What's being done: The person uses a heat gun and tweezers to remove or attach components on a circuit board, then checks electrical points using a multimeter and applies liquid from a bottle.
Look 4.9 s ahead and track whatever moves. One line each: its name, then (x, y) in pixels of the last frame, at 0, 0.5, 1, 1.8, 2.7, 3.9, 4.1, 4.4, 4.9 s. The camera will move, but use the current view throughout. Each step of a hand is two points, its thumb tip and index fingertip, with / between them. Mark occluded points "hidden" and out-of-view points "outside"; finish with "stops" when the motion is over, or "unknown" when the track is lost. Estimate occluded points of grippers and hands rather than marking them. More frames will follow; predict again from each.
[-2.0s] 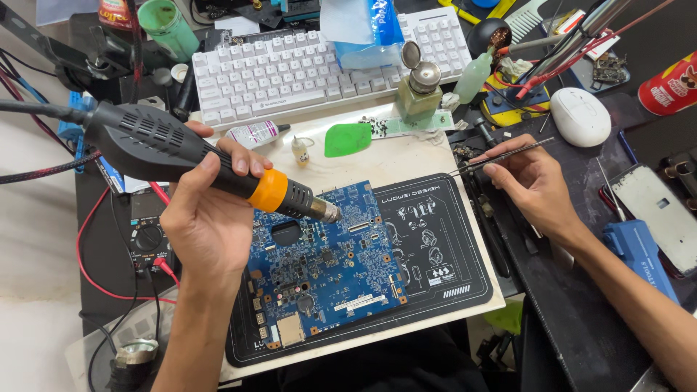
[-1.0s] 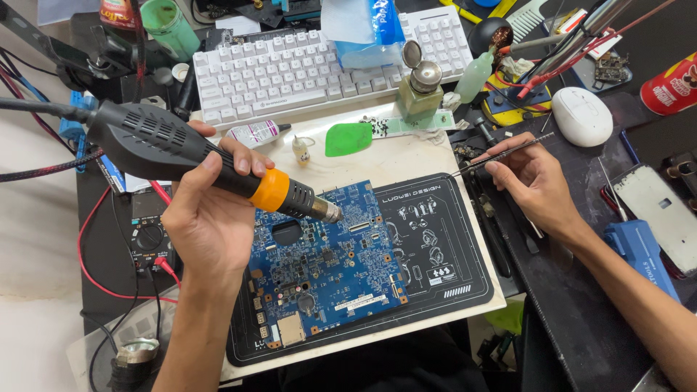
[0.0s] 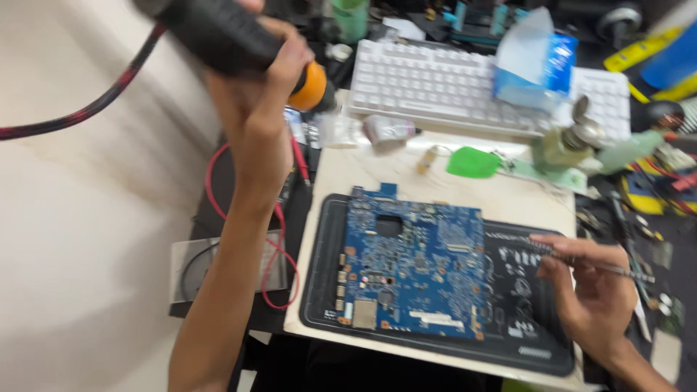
black heat gun with orange collar: (242, 46) outside (287, 24) outside stops
metal tweezers: (594, 264) (520, 265) (547, 211) (498, 212) (496, 225) stops
small white tissue wad: hidden hidden hidden hidden (560, 182) (488, 253) (578, 169) (583, 130) (572, 129)
left hand: (295, 53)/(266, 27) outside outside (382, 147)/(379, 105) (463, 263)/(474, 243) (478, 249)/(478, 238) (459, 252)/(463, 228) (423, 244)/(427, 224) (377, 229)/(378, 214)
right hand: (551, 261)/(568, 244) (498, 271)/(506, 249) (530, 224)/(542, 204) (497, 239)/(507, 202) (549, 193)/(557, 186) (501, 255)/(486, 252) (576, 186)/(570, 172) (600, 149)/(594, 134) (594, 146)/(579, 133)

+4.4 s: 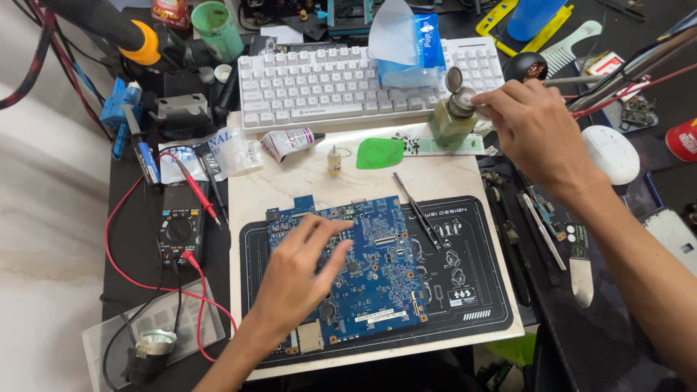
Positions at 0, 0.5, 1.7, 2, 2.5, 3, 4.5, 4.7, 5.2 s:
small white tissue wad: (468, 99) (459, 99) (382, 187) (364, 208) (364, 211) (365, 213) (355, 216) (344, 216) (345, 215)
left hand: (347, 247)/(347, 226) (301, 244)/(298, 228) (298, 243)/(294, 230) stops
right hand: (485, 114)/(478, 101) (481, 112)/(466, 102) (451, 160)/(431, 150) (397, 217)/(366, 202) (395, 229)/(370, 211) (391, 230)/(371, 214) (367, 225)/(363, 217) (358, 225)/(350, 214) (361, 229)/(352, 217)

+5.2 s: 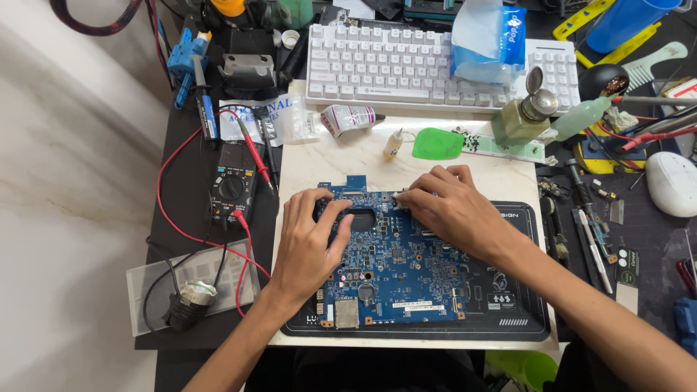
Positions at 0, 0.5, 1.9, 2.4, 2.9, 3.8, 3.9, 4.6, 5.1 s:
small white tissue wad: (396, 198) (399, 202) (405, 197) (414, 204) (411, 205) stops
right hand: (412, 215)/(404, 201) (411, 216)/(406, 204) (414, 210)/(413, 199) (424, 222)/(421, 209) (425, 222)/(417, 206) (415, 212)/(419, 200) (417, 215)/(419, 204) (423, 222)/(413, 208) (423, 219)/(416, 207)

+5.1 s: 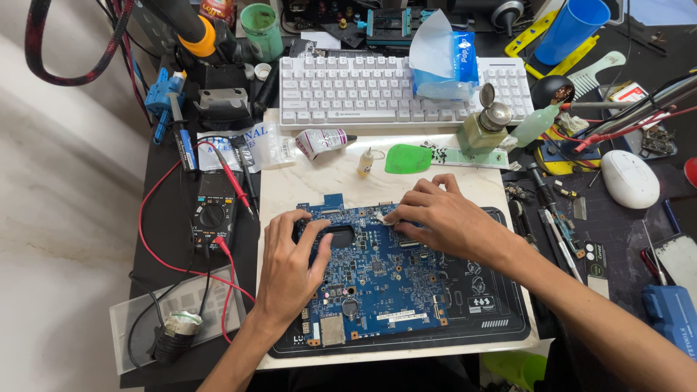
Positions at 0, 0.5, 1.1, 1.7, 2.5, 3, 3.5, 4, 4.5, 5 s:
metal tweezers: hidden hidden hidden hidden hidden hidden (440, 215) (440, 215) (440, 215) (457, 188)
small white tissue wad: (384, 218) (389, 218) (380, 214) (368, 213) (377, 209) (380, 211) (510, 183) (516, 164) stops
left hand: (331, 241)/(325, 224) (328, 240)/(322, 224) (330, 242)/(324, 224) (330, 242)/(324, 224) (331, 241)/(325, 223) (330, 241)/(325, 224) (328, 237)/(325, 220) (326, 236)/(323, 220) (324, 236)/(321, 219) (312, 234)/(311, 220)
right hand: (400, 232)/(393, 221) (401, 233)/(398, 222) (391, 229)/(388, 218) (378, 223)/(375, 212) (389, 217)/(385, 207) (397, 220)/(393, 211) (517, 191)/(518, 183) (537, 171)/(538, 162) (455, 220)/(461, 209) (458, 205)/(447, 189)

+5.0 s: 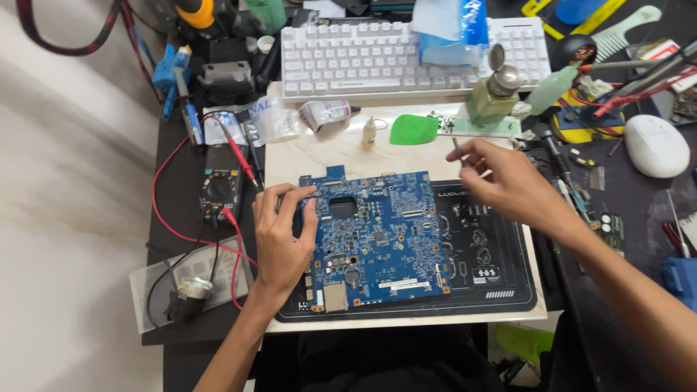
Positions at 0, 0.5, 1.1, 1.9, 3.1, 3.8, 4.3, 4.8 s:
metal tweezers: (462, 159) (448, 176) (473, 184) (478, 206) (399, 199) stops
red multimeter probe: (241, 158) (241, 158) (241, 158) (241, 158) (241, 158) (234, 141) (249, 139) (257, 138)
left hand: (313, 207)/(312, 193) (311, 212)/(310, 198) (297, 214)/(291, 205) (325, 226)/(308, 203) (213, 206)/(226, 173) (227, 186)/(214, 182) (217, 191)/(214, 171) (239, 192)/(230, 169)
right hand: (462, 176)/(451, 161) (448, 184)/(443, 182) (451, 203)/(454, 196) (457, 217)/(446, 214) (359, 173)/(362, 160) (242, 157)/(245, 122) (257, 152)/(258, 125) (257, 152)/(265, 132)

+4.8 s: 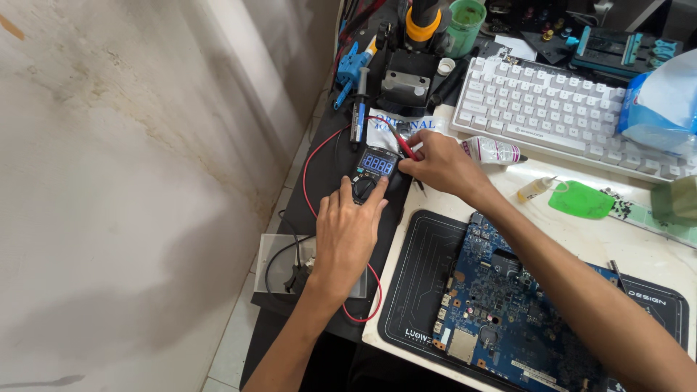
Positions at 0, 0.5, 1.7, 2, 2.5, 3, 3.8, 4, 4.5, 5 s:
red multimeter probe: (408, 151) (414, 171) (430, 187) (484, 212) (663, 287) (656, 259) (674, 340) (680, 364) outside (658, 336)
black multimeter probe: hidden (424, 197) (432, 207) (474, 217) (639, 273) (628, 247) (654, 330) (662, 354) outside (572, 246)
syringe with blue label: (358, 115) (358, 115) (354, 101) (355, 116) (361, 116) stops
black and silver cylindrical gadget: (297, 279) (297, 279) (297, 279) (297, 279) (297, 279) (311, 279) (317, 177) (322, 178) (333, 180) (333, 180)
left hand: (385, 202)/(383, 176) (381, 201)/(381, 176) (354, 110)/(343, 88) (359, 114)/(344, 91) (351, 167)/(347, 160) (320, 304)/(322, 245) (332, 188)/(317, 158) (358, 206)/(354, 180) outside/(627, 362) (560, 253)/(563, 238)
right hand: (403, 164)/(414, 146) (413, 181)/(422, 179) (431, 204)/(433, 205) (485, 224)/(470, 209) (626, 279)/(633, 254) (620, 259)/(611, 240) (663, 314)/(662, 306) (664, 329)/(665, 320) (645, 382)/(659, 383) (622, 309)/(629, 300)

